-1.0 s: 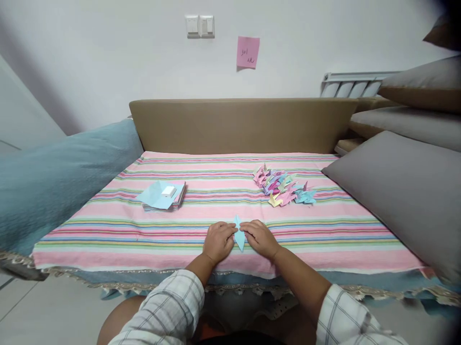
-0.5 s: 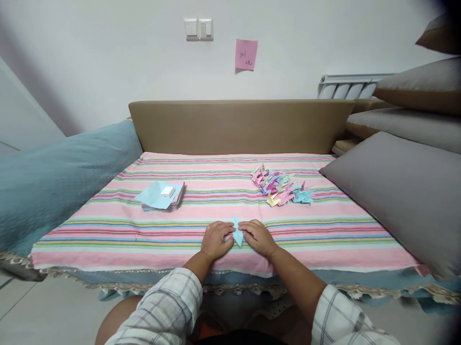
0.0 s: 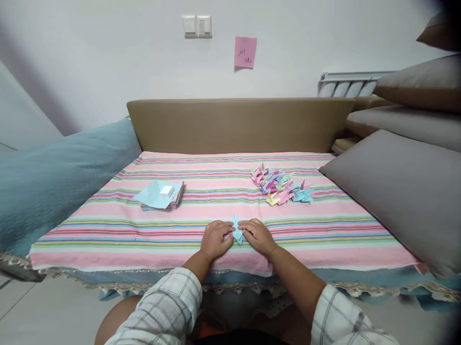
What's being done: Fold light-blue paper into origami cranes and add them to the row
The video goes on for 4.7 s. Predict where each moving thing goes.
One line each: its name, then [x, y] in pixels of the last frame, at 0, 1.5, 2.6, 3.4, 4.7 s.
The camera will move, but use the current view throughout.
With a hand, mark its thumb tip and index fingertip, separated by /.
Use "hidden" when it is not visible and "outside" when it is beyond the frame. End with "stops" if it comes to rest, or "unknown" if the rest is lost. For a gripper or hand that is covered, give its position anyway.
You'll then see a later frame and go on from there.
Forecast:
left hand: [231, 236]/[236, 230] [234, 228]/[233, 231] [234, 225]/[231, 231] [233, 226]/[233, 221] [231, 228]/[233, 226]

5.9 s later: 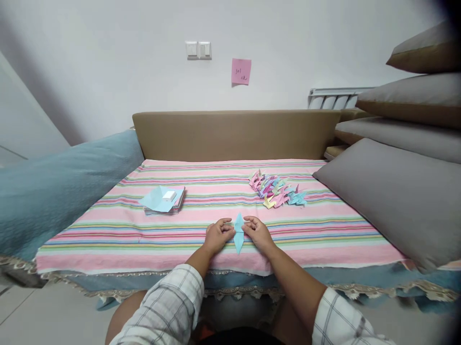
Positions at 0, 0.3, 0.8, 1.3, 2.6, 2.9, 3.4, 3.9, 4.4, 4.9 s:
light-blue folded origami paper: [239, 233] [239, 231] [236, 206] [231, 213] [233, 218] [233, 217] [233, 218] [232, 221] [230, 229] [229, 229]
right hand: [242, 226]/[243, 219] [243, 224]/[244, 219] [238, 205]/[238, 204] [238, 213]/[233, 211] [238, 225]/[235, 225] [237, 221]/[238, 225] [236, 221]/[240, 220] [232, 225]/[232, 230] [225, 236]/[230, 244] [227, 232]/[229, 240]

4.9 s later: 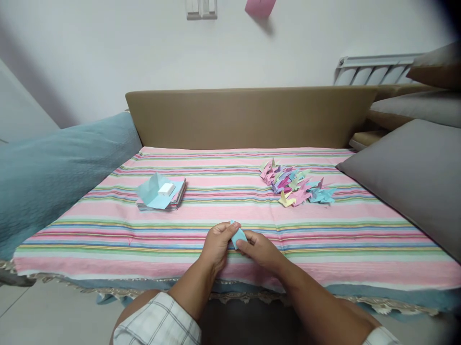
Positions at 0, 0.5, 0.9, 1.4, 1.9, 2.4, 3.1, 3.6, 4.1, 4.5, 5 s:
light-blue folded origami paper: [238, 236] [246, 224] [243, 221] [242, 221] [245, 223] [244, 225] [243, 225] [245, 226] stops
left hand: [239, 224]/[239, 230] [245, 229]/[241, 220] [244, 228]/[239, 223] [243, 228]/[237, 222] [248, 235]/[243, 228] [244, 230]/[242, 231] [248, 232]/[239, 232] [242, 231]/[241, 233] [244, 232]/[240, 225] stops
right hand: [237, 241]/[238, 248] [248, 225]/[250, 235] [254, 221]/[248, 220] [249, 227]/[248, 227] [248, 226]/[247, 229] [247, 228]/[245, 227] [244, 234]/[242, 230] [249, 229]/[244, 229] [248, 228]/[244, 225] [247, 229]/[245, 226] [243, 234]/[246, 234]

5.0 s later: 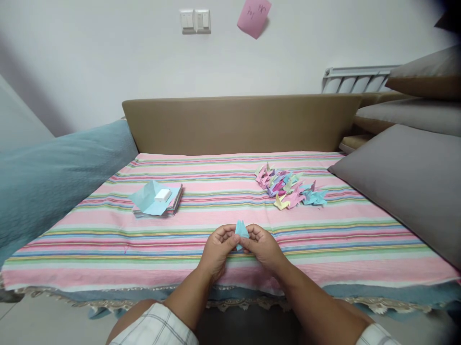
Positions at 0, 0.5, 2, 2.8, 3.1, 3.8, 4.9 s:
light-blue folded origami paper: [241, 233] [236, 234] [238, 239] [237, 240] [236, 240] [238, 240] [241, 243]
left hand: [240, 236]/[237, 230] [238, 234]/[236, 234] [241, 236]/[240, 241] [241, 234]/[237, 242] [240, 234]/[237, 238] [241, 235]/[240, 239] [245, 241]/[241, 247]

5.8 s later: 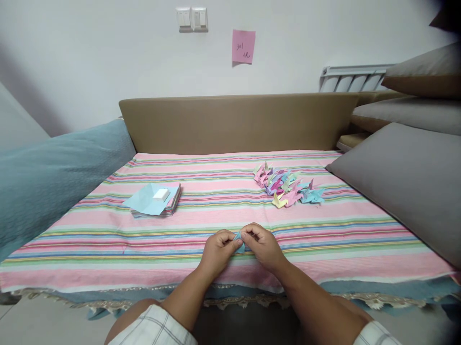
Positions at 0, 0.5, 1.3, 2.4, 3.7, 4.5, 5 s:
left hand: [243, 240]/[240, 247] [245, 241]/[239, 250] [235, 232]/[233, 236] [231, 224]/[233, 236] [236, 230]/[235, 236] [241, 239]/[239, 246] [243, 241]/[238, 249]
right hand: [242, 233]/[241, 237] [242, 232]/[243, 238] [233, 243]/[237, 247] [229, 254]/[231, 261] [241, 232]/[242, 236] [245, 241]/[236, 224] [244, 239]/[243, 237]

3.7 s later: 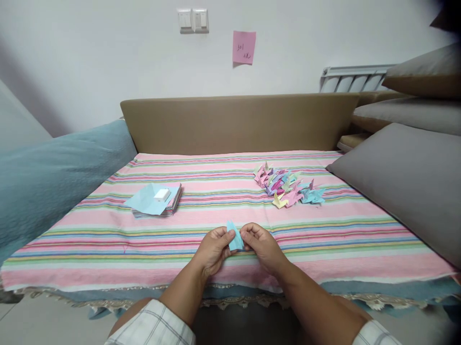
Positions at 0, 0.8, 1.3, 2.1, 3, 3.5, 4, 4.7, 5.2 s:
left hand: [237, 230]/[235, 236] [242, 239]/[240, 246] [243, 240]/[239, 249] [242, 238]/[239, 241] [240, 235]/[236, 238] [242, 238]/[239, 239] [237, 233]/[235, 234] [239, 235]/[236, 239] [237, 231]/[235, 234]
right hand: [242, 231]/[242, 236] [245, 241]/[236, 224] [244, 239]/[244, 237] [243, 240]/[242, 237] [242, 238]/[240, 237] [242, 236]/[243, 235] [238, 239]/[236, 232] [243, 233]/[241, 238] [237, 241]/[237, 236]

